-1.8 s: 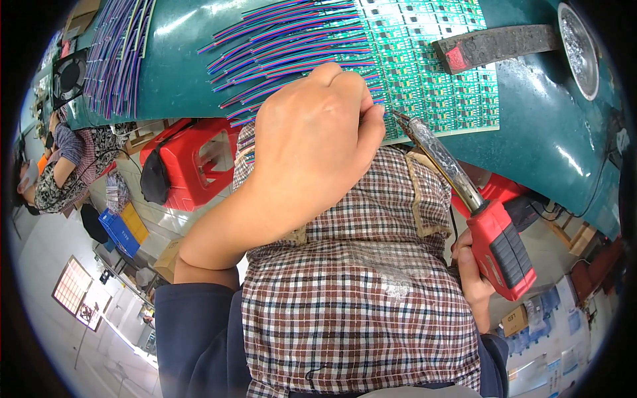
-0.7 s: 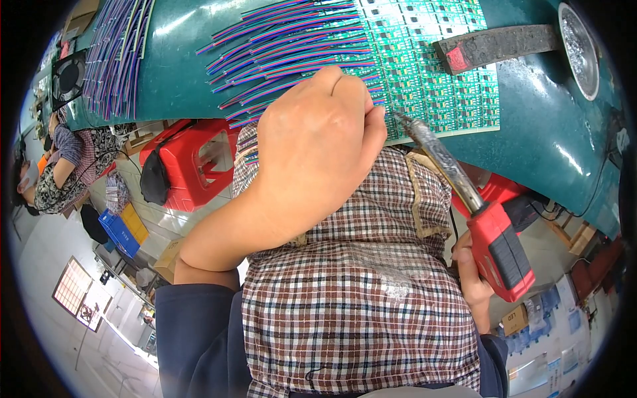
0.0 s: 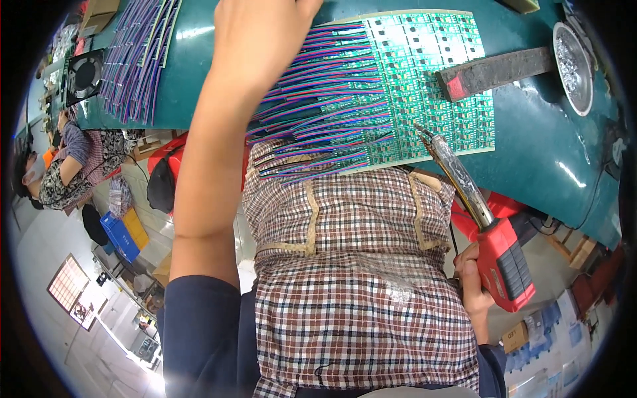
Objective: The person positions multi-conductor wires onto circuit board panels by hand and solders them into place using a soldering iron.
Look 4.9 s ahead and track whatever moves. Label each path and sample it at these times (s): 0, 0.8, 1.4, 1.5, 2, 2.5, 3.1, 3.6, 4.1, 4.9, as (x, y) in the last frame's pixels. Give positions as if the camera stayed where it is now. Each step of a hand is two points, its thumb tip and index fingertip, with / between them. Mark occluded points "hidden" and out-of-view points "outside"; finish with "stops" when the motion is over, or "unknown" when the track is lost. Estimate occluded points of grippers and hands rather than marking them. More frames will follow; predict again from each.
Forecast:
red soldering gun: (499, 244) (494, 249) (485, 240) (485, 240) (488, 244) (488, 246) (491, 247) (489, 245) (491, 246) (490, 250)
multicolored ribbon wire: hidden (369, 153) (387, 135) (387, 135) (387, 135) (387, 135) (387, 135) (387, 134) (386, 135) (389, 139)
left hand: outside (381, 143)/(367, 147) (380, 136)/(365, 143) (379, 136)/(363, 144) (380, 136)/(365, 143) (381, 135)/(365, 143) (381, 138)/(364, 142) stops
right hand: (463, 261)/(461, 261) (458, 267)/(460, 259) (455, 261)/(456, 253) (456, 260)/(459, 254) (456, 263)/(459, 258) (457, 264)/(459, 259) (458, 266)/(460, 253) (457, 265)/(459, 258) (460, 264)/(460, 257) (450, 275)/(458, 256)

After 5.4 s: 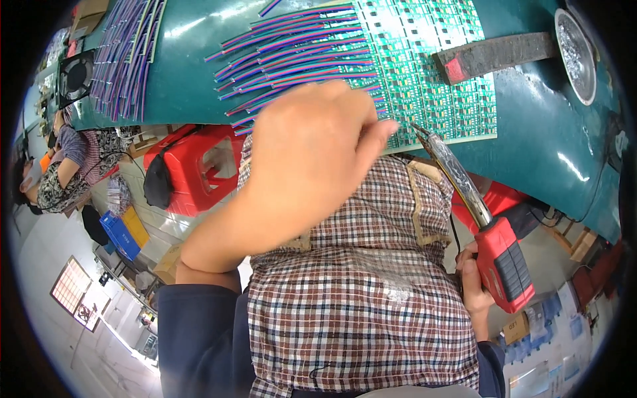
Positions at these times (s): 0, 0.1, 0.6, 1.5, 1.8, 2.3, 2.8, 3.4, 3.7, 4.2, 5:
red soldering gun: (497, 244) (496, 247) (499, 243) (485, 240) (483, 236) (484, 240) (487, 243) (489, 244) (483, 245) (486, 246) (507, 245)
left hand: (375, 116)/(355, 116) (359, 51)/(338, 48) outside (371, 134)/(355, 139) unknown
right hand: (461, 260)/(464, 246) (460, 260)/(463, 247) (459, 261)/(465, 245) (453, 262)/(457, 245) (454, 259)/(456, 246) (444, 268)/(453, 252) (456, 264)/(459, 250) (446, 272)/(456, 252) (444, 270)/(455, 250) (446, 271)/(455, 253) (471, 259)/(470, 258)

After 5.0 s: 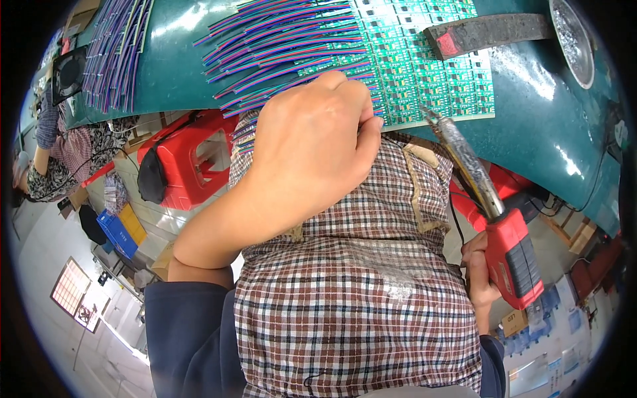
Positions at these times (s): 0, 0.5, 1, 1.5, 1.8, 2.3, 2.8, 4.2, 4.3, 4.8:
red soldering gun: (509, 236) (610, 236) (607, 154) (466, 27) (499, 14) (486, 24) (570, 105) (551, 60) (552, 60) (548, 52)
green circuit board panel with wires: (398, 52) (398, 52) (398, 52) (379, 63) (373, 55) (352, 62) (330, 74) stops
dark metal bar with red tape: (492, 31) (492, 31) (492, 31) (535, 36) (516, 46) (526, 41) (510, 48) stops
left hand: (370, 119)/(351, 122) (358, 132)/(340, 133) (351, 101)/(335, 89) (396, 144)/(434, 76) (382, 141)/(418, 77) (368, 144)/(395, 75) (354, 200)/(398, 159) outside (355, 293)/(382, 247) (322, 156)/(298, 118)
right hand: (472, 251)/(471, 249) (584, 191)/(593, 178) (568, 145)/(579, 141) (474, 72)/(485, 25) (495, 65)/(504, 23) (482, 72)/(500, 25) (525, 86)/(569, 104) (522, 62)/(555, 68) (523, 60)/(556, 68) (519, 56)/(555, 63)

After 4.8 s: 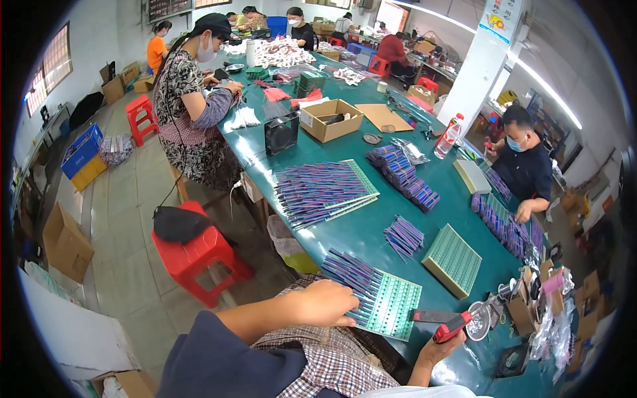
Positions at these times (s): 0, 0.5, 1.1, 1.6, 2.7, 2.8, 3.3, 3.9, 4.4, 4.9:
red soldering gun: (458, 323) (458, 325) (454, 327) (454, 324) (457, 328) (456, 331) (452, 329) (458, 332) (452, 335) (473, 348)
multicolored ribbon wire: hidden hidden hidden hidden hidden hidden hidden (407, 251) (392, 261) (402, 260)
left hand: (349, 326)/(348, 308) (351, 322)/(351, 305) (363, 322)/(368, 306) (370, 307)/(386, 301) (361, 302)/(371, 284) (347, 337)/(358, 321) (437, 332)/(422, 324) (398, 244)/(383, 242) (392, 256)/(393, 251) (404, 260)/(402, 255)
right hand: (442, 328)/(459, 327) (442, 329)/(459, 327) (439, 331)/(456, 329) (439, 328)/(456, 326) (438, 329)/(457, 330) (438, 330)/(457, 331) (434, 328)/(452, 329) (438, 329)/(457, 331) (430, 335)/(452, 333) (439, 348)/(457, 343)

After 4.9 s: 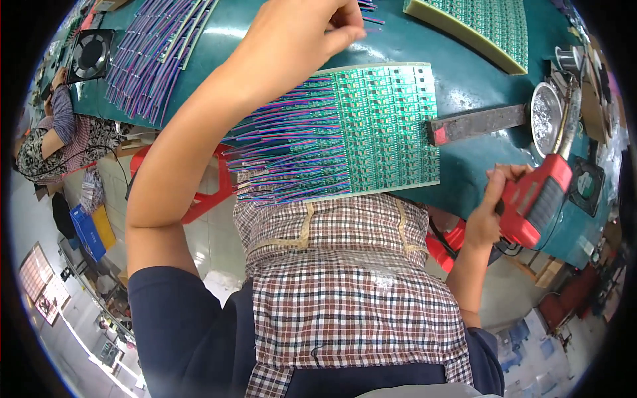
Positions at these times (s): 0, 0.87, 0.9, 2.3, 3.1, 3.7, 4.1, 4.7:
red soldering gun: (542, 184) (484, 200) (484, 201) (483, 209) (483, 212) (485, 210) (482, 209) (490, 210)
multicolored ribbon wire: (358, 30) (359, 88) stops
left hand: (359, 31)/(349, 23) (351, 83)/(330, 84) stops
right hand: (492, 171)/(517, 164) (434, 232)/(447, 200) (434, 231)/(446, 200) (437, 231)/(444, 218) (435, 234)/(444, 231) (433, 235)/(442, 231) (439, 230)/(443, 229) (442, 232)/(448, 233)

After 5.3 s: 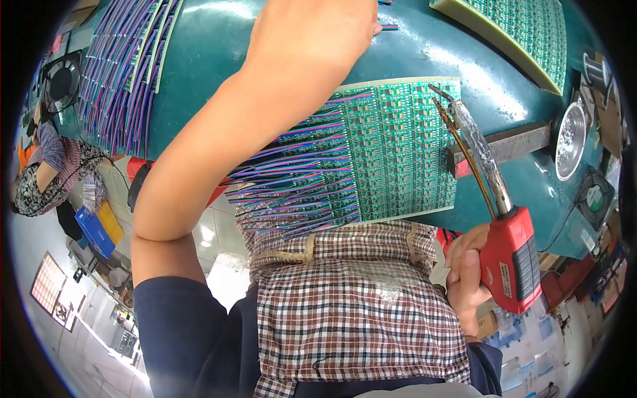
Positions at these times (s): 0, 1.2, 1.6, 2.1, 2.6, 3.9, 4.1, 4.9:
red soldering gun: (511, 238) (489, 218) (489, 217) (484, 220) (489, 228) (482, 228) (483, 231) (497, 234)
multicolored ribbon wire: (386, 28) (373, 103) stops
left hand: (368, 29)/(361, 16) (365, 93)/(341, 97) (364, 93)/(342, 96) (360, 96)/(341, 95) stops
right hand: (464, 248)/(463, 251) (443, 240)/(448, 231) (443, 237)/(447, 233) (443, 241)/(447, 237) (443, 248)/(451, 231) (440, 248)/(444, 248) (442, 248)/(447, 249) (448, 248)/(451, 249)

